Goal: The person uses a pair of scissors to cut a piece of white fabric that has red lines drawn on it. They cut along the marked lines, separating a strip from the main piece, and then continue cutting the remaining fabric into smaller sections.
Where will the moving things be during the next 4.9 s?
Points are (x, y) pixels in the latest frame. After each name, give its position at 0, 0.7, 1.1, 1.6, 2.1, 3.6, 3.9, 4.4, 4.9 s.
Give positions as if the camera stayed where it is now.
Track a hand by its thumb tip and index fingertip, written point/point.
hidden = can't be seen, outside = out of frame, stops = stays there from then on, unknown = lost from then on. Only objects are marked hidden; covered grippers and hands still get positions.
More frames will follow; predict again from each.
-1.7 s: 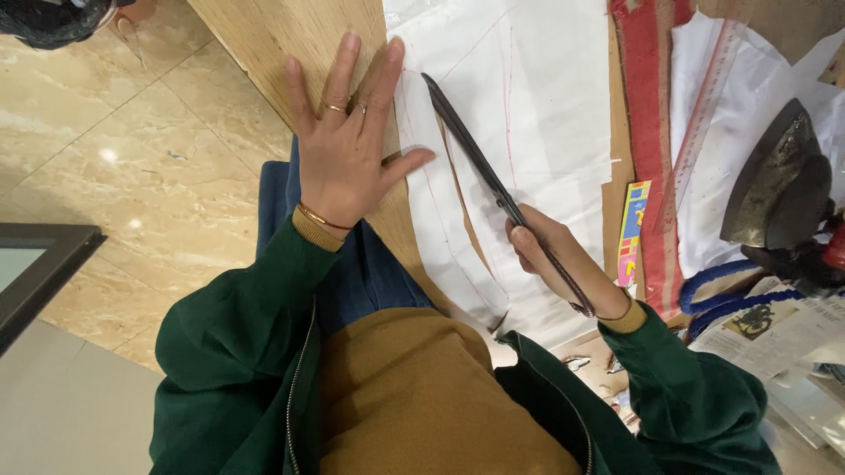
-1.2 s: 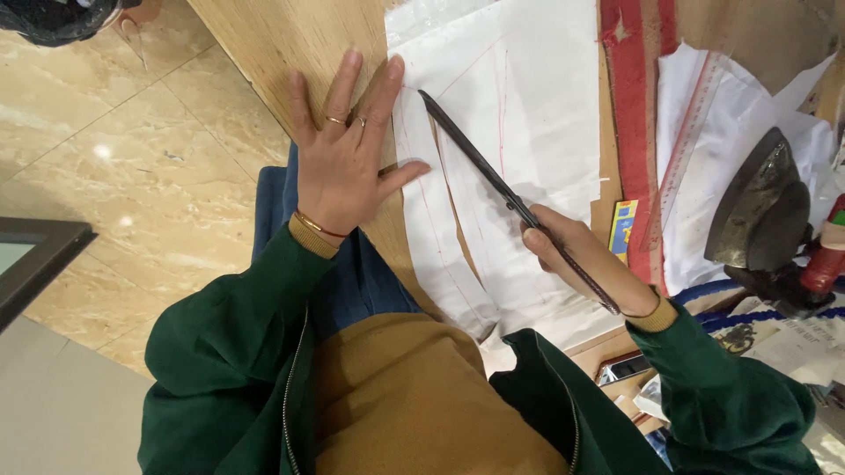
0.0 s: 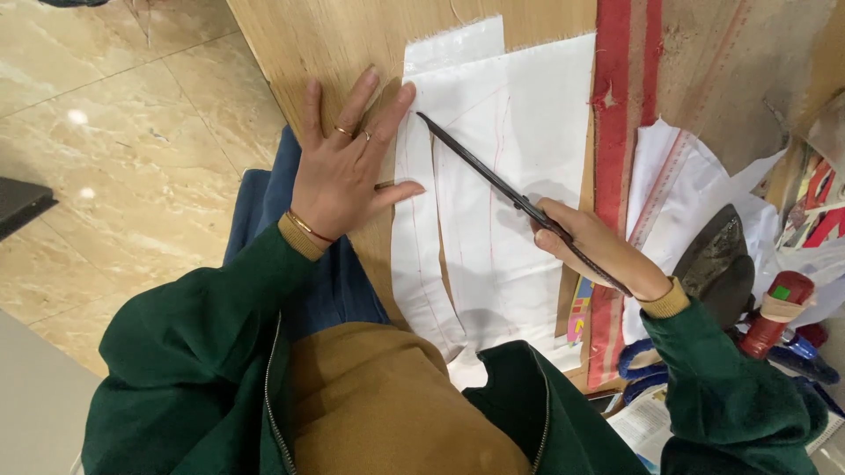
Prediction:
large black tailor's scissors: (523, 203) (533, 187) (543, 179) (552, 169) (549, 160) (553, 360) (546, 338) (603, 345) (546, 306)
large white fabric piece with red lines: (515, 185) (515, 185) (515, 185) (515, 185) (515, 185) (493, 213) (503, 213) (624, 151) (623, 154)
left hand: (433, 192)/(409, 95) (440, 188)/(412, 94) (442, 188)/(414, 92) (441, 187)/(412, 91) (434, 190)/(407, 83) (451, 56)/outside (486, 76)/(483, 43) outside (467, 166)/(491, 152)
right hand: (531, 231)/(546, 243) (544, 218)/(554, 223) (555, 207)/(571, 214) (563, 202)/(579, 203) (564, 195)/(585, 194) (526, 370)/(540, 375) (522, 352)/(535, 357) (627, 347)/(630, 349) (524, 314)/(529, 330)

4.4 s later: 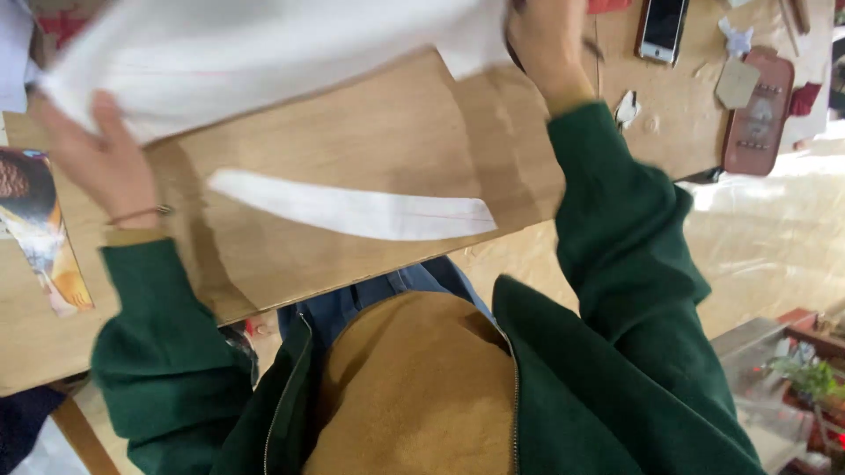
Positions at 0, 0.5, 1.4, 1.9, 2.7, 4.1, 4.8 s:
large black tailor's scissors: (518, 33) (447, 112) (444, 164) (269, 119) (448, 132) (230, 210) (412, 175)
curved white fabric strip: (357, 212) (357, 212) (351, 203) (358, 207) (347, 203) (400, 172) (395, 227)
left hand: (101, 92)/(60, 84) (274, 217)/(262, 199) (321, 176)/(322, 176) (314, 173)/(323, 178) (312, 179)/(318, 176) (459, 176)/(461, 175) (482, 193)/(488, 187)
right hand: (525, 1)/outside (450, 138)/(472, 131) (453, 188)/(464, 165) (311, 93)/(293, 101) (449, 161)/(467, 154) (251, 173)/(235, 185) (432, 186)/(438, 169)

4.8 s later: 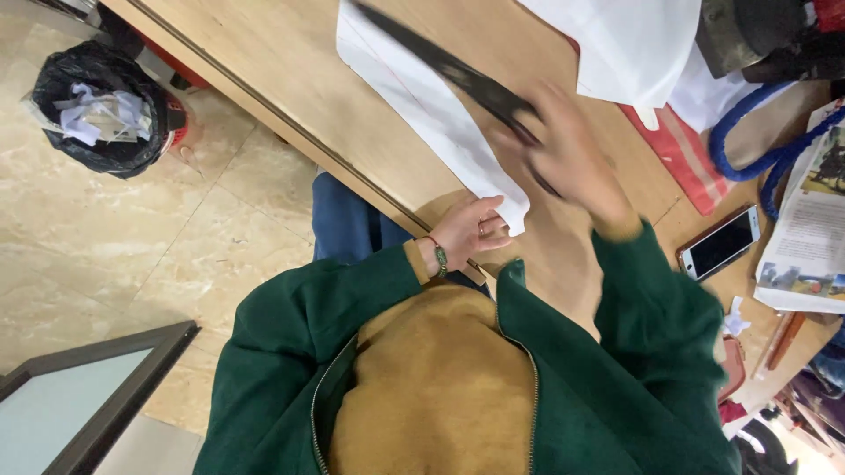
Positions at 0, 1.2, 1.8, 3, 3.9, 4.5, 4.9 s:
large black tailor's scissors: (491, 96) (580, 343) (579, 333) (563, 319) stops
curved white fabric strip: (433, 116) (514, 152) (527, 199) stops
left hand: (501, 198)/(506, 202) (506, 270)/(530, 240) (516, 278)/(532, 242) stops
right hand: (494, 123)/(513, 117) (601, 377)/(556, 347) (612, 365)/(555, 338) (576, 348)/(549, 323) (580, 346)/(549, 325) (580, 340)/(550, 329) (580, 335)/(554, 328)

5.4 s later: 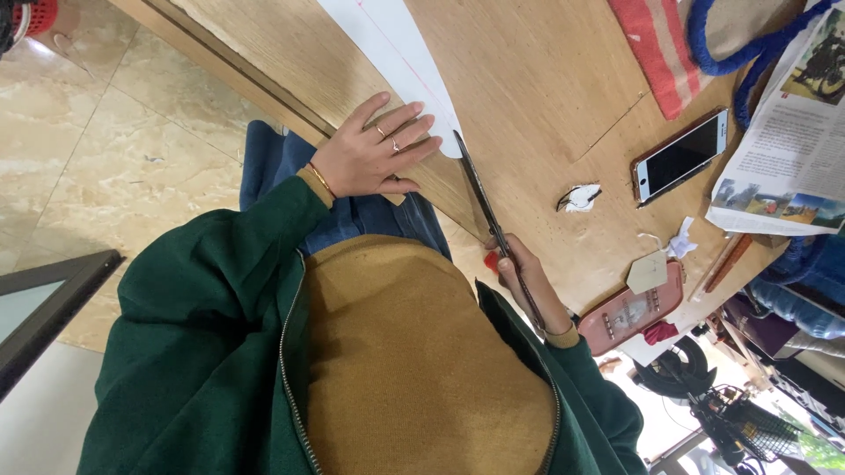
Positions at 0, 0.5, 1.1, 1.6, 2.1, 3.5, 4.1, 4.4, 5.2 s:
large black tailor's scissors: (496, 232) (499, 230) (500, 229) (499, 222) (502, 219) (501, 207) (497, 198) (492, 190) (493, 186)
left hand: (427, 188)/(440, 141) (427, 190)/(440, 141) (427, 189)/(439, 142) (425, 189)/(439, 134) (423, 189)/(437, 135) (425, 190)/(431, 135) (418, 174)/(415, 103) stops
right hand: (500, 250)/(481, 243) (504, 250)/(487, 242) (509, 249)/(489, 247) (504, 247)/(488, 236) (506, 241)/(492, 239) (505, 232)/(494, 232) (506, 224)/(488, 219) (504, 214)/(483, 210) (504, 213)/(490, 216)

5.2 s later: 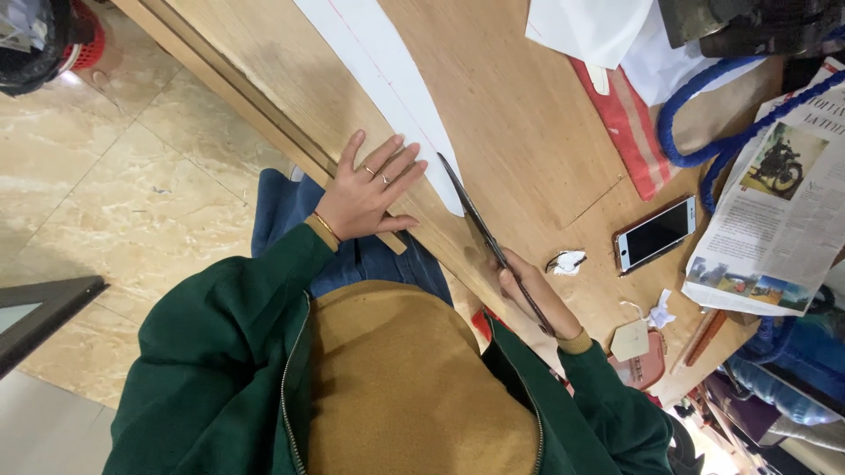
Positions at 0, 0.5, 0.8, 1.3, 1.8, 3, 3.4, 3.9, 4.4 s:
large black tailor's scissors: (491, 244) (484, 232) (485, 232) (481, 219) (474, 215) (473, 216) (462, 202) (464, 202) (454, 185)
left hand: (423, 222)/(428, 164) (421, 222)/(425, 161) (420, 224)/(426, 162) (419, 223)/(424, 161) (419, 220)/(422, 158) (383, 89)/(318, 6) stops
right hand: (500, 269)/(486, 271) (489, 252)/(477, 253) (487, 252)/(484, 257) (490, 243)/(481, 248) (487, 229)/(474, 247) (478, 240)/(478, 253) (468, 229)/(459, 237) (468, 225)/(465, 236) (458, 211)/(458, 221)

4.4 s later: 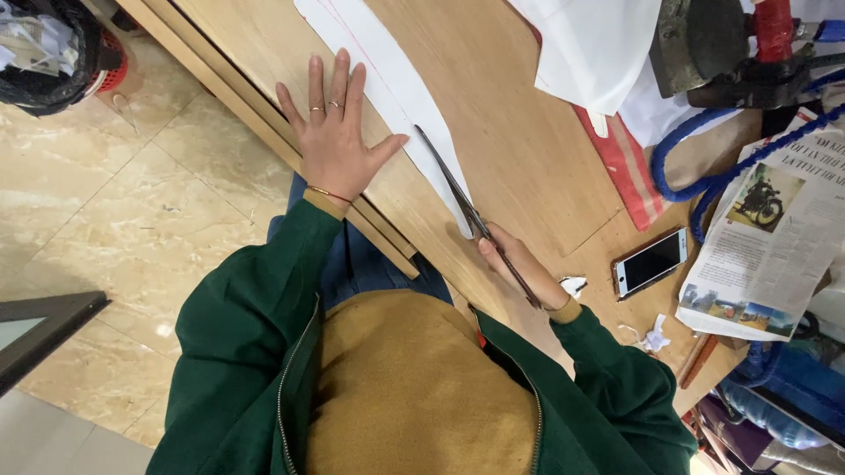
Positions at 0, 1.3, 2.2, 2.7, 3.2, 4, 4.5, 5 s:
large black tailor's scissors: (474, 216) (459, 195) (448, 183) (437, 165) (441, 166) (433, 151) (429, 146) (418, 128)
left hand: (415, 134)/(361, 62) (390, 114)/(358, 58) (389, 114)/(352, 57) (390, 113)/(346, 54) (388, 113)/(347, 55) (389, 113)/(349, 55) (347, 52)/outside (348, 54)/outside
right hand: (478, 241)/(476, 249) (464, 218)/(467, 235) (449, 205)/(457, 221) (436, 190)/(438, 200) (441, 179)/(443, 195) (432, 167)/(437, 184) (428, 172)/(430, 178) (420, 152)/(429, 170)

